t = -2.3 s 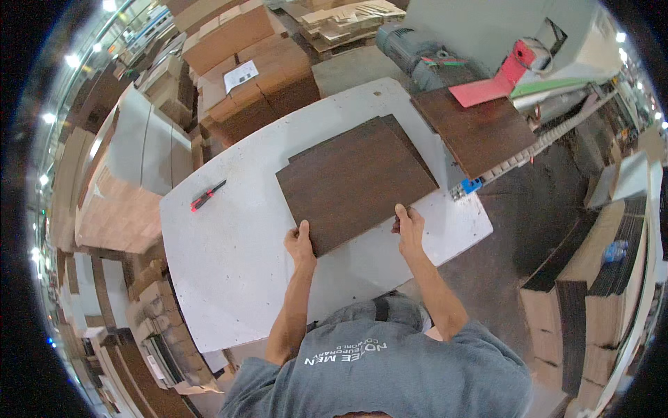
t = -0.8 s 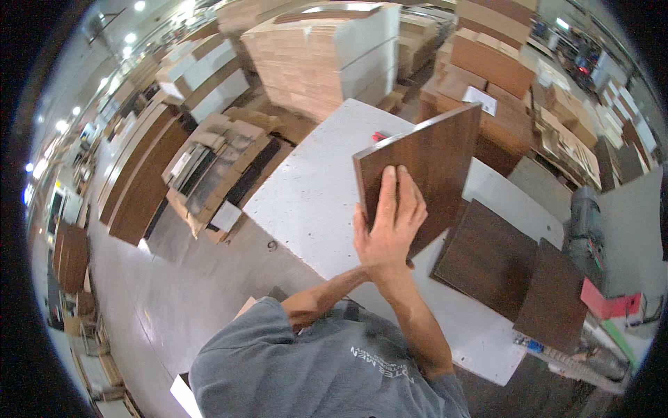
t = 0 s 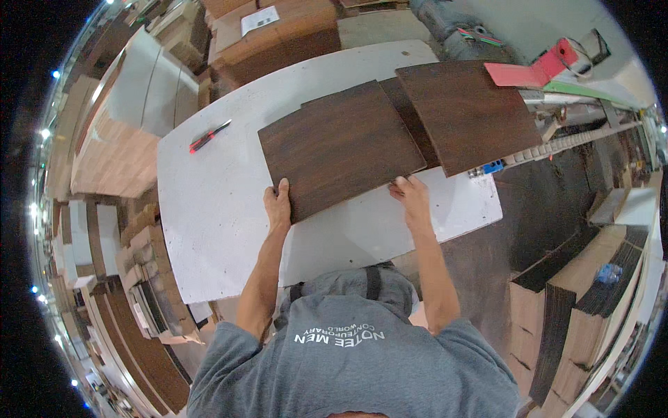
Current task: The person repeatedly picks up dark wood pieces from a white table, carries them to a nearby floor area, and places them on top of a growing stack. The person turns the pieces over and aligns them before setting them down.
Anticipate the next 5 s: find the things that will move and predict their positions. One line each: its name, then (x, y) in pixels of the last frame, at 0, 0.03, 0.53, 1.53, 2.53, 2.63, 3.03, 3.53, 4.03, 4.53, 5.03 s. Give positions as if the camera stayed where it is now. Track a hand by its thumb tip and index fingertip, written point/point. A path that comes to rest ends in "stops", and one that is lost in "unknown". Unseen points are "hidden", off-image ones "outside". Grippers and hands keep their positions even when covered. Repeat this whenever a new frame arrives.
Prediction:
dark wood panel: (468, 113) (468, 113) (463, 117) (464, 208) (439, 195) (436, 198) (362, 131) (353, 157) (358, 144) hidden hidden
dark wood panel: hidden hidden hidden hidden (587, 134) (587, 134) (587, 134) (587, 134) (501, 109) (329, 149) hidden
stack of dark wood panels: (409, 117) (409, 117) (409, 117) (409, 117) (409, 117) (409, 117) (409, 117) (409, 117) (409, 117) (324, 158) (322, 185)
left hand: (284, 180)/(282, 192) (287, 178)/(284, 188) (342, 151)/(337, 145) (404, 250)/(421, 236) (345, 216)/(357, 210) (342, 215)/(353, 208) (279, 190)/(267, 178) (285, 168)/(283, 165) (298, 163)/(287, 157) (313, 152)/(303, 151) (335, 143)/(308, 139)
right hand: (401, 179)/(399, 178) (412, 181)/(410, 179) (447, 164)/(451, 161) (468, 151)/(458, 139) (493, 110)/(488, 92) (490, 113)/(483, 99) (455, 161)/(436, 149) (424, 178)/(419, 182) (480, 160)/(469, 160) (331, 213)/(327, 223) (340, 179)/(344, 175)

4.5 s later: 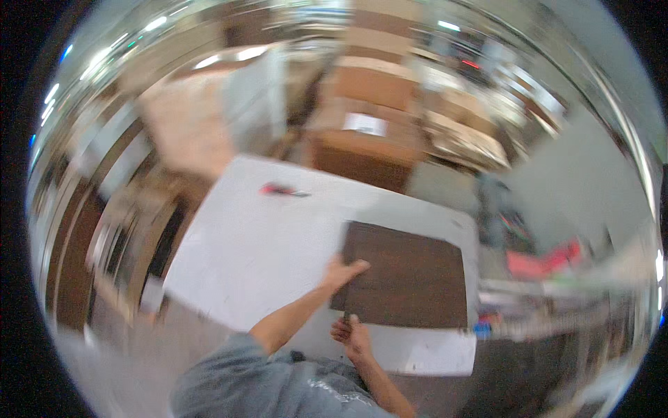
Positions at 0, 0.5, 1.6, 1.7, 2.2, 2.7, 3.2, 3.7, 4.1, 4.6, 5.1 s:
stack of dark wood panels: (402, 282) (390, 268) (300, 344) (297, 340) (321, 284) (365, 327) (364, 353) (331, 299) (324, 303) (331, 295) (253, 343)
left hand: (364, 267)/(353, 261) (379, 270)/(360, 255) (262, 370)/(263, 367) (262, 367)/(259, 365) (290, 351)/(253, 328) (323, 376)/(274, 350) (342, 407)/(313, 388) (297, 348)/(263, 330) (285, 349)/(258, 339) (301, 343)/(276, 334) (210, 379)/(202, 372)
right hand: (353, 317)/(344, 322) (369, 297)/(371, 296) (339, 310)/(346, 295) (338, 306)/(344, 291) (394, 271)/(392, 250) (412, 278)/(405, 263) (430, 316)/(421, 306) (389, 286)/(391, 259) (384, 289)/(380, 270) (393, 280)/(395, 267) (305, 299)/(306, 297)

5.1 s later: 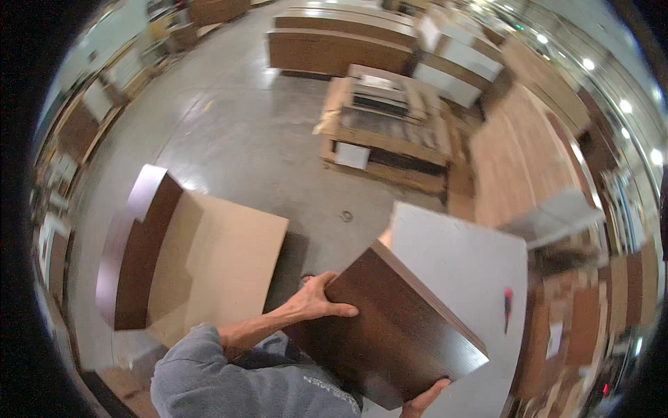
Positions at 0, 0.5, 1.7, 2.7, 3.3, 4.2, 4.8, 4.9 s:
stack of dark wood panels: (386, 326) (336, 174) (228, 63) (163, 108) (151, 157) (154, 168) (148, 178) (149, 180)
left hand: (355, 312)/(343, 279) (289, 154)/(282, 157) (204, 66)/(199, 75) (149, 112)/(149, 129) (139, 164)/(141, 179) (152, 170)/(159, 181) (149, 181)/(158, 186) (149, 181)/(158, 187)
right hand: (450, 377)/(439, 365) (421, 185)/(415, 197) (261, 43)/(264, 57) (169, 83)/(175, 93) (155, 129)/(164, 137) (157, 141)/(166, 150) (150, 151)/(159, 159) (151, 152)/(160, 159)

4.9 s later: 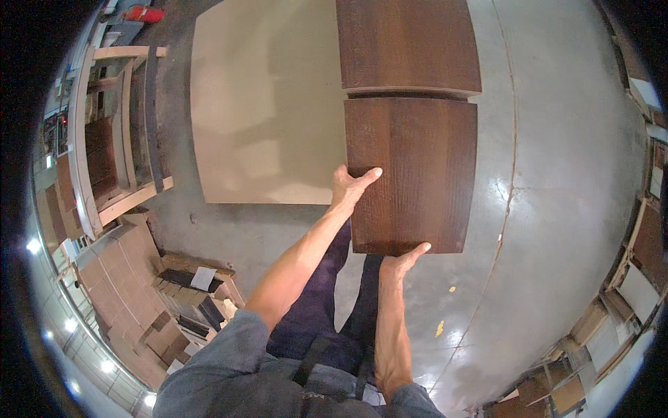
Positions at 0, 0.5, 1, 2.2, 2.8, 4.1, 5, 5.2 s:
stack of dark wood panels: (410, 176) (415, 164) (406, 161) (402, 164) (400, 160) (414, 135) stops
left hand: (380, 171)/(363, 166) (379, 202)/(364, 190) (384, 228)/(359, 206) (385, 135)/(361, 121) (383, 135)/(364, 120) (302, 328)/(301, 313) (139, 267)/(143, 261) (120, 244)/(125, 238)
right hand: (432, 247)/(419, 231) (438, 247)/(424, 246) (480, 216)/(471, 213) (484, 110)/(473, 113) (483, 111)/(473, 116) (383, 318)/(388, 318) (152, 206)/(161, 203) (126, 183)/(135, 180)

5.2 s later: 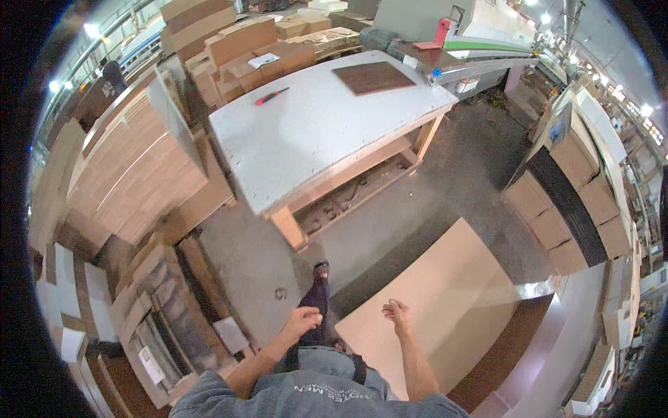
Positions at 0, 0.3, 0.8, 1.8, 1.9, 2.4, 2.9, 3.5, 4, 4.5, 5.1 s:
dark wood panel: (430, 56) (430, 56) (430, 56) (441, 61) (442, 60) (422, 42) (442, 48) (422, 13) (423, 28) (408, 39) (398, 54)
left hand: (320, 318)/(319, 313) (348, 238)/(349, 237) (371, 151)/(373, 155) (420, 74)/(418, 77) (421, 76)/(419, 79) (402, 77)/(398, 78) (399, 73)/(400, 67) (381, 50)/(374, 47) (374, 76)/(390, 81) (380, 91)/(403, 92) (377, 86)/(399, 88)
right hand: (391, 302)/(388, 303) (382, 261)/(378, 265) (397, 205)/(394, 208) (451, 136)/(445, 142) (455, 123)/(449, 129) (445, 83)/(426, 82) (419, 45)/(414, 39) (442, 43)/(430, 39) (439, 19)/(436, 22) (406, 10)/(411, 18) (399, 14)/(398, 20)

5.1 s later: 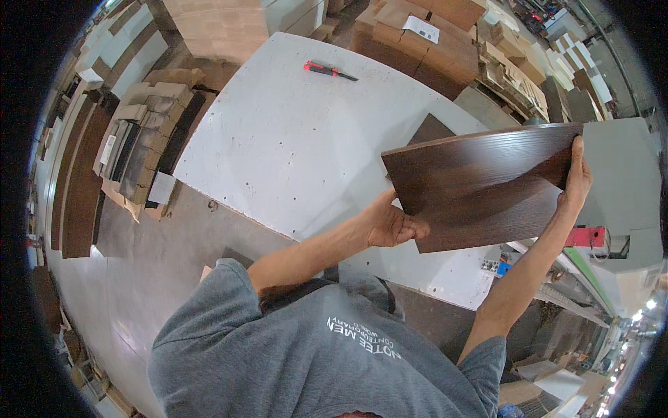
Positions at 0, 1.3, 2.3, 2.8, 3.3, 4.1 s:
dark wood panel: (430, 131) (430, 131) (430, 131) (430, 131) (437, 177) (398, 254)
dark wood panel: (482, 188) (489, 170) (505, 197) (446, 194) (441, 182) (407, 251)
left hand: (406, 182)/(427, 220) (417, 162)/(447, 172) (441, 177)/(463, 195) (405, 155)/(400, 162) (397, 168)/(393, 145) (338, 195)/(365, 171)
right hand: (579, 140)/(570, 146) (581, 154)/(562, 155) (578, 225)/(565, 203) (482, 240)/(485, 230) (456, 225)/(477, 227) (447, 296)/(445, 290)

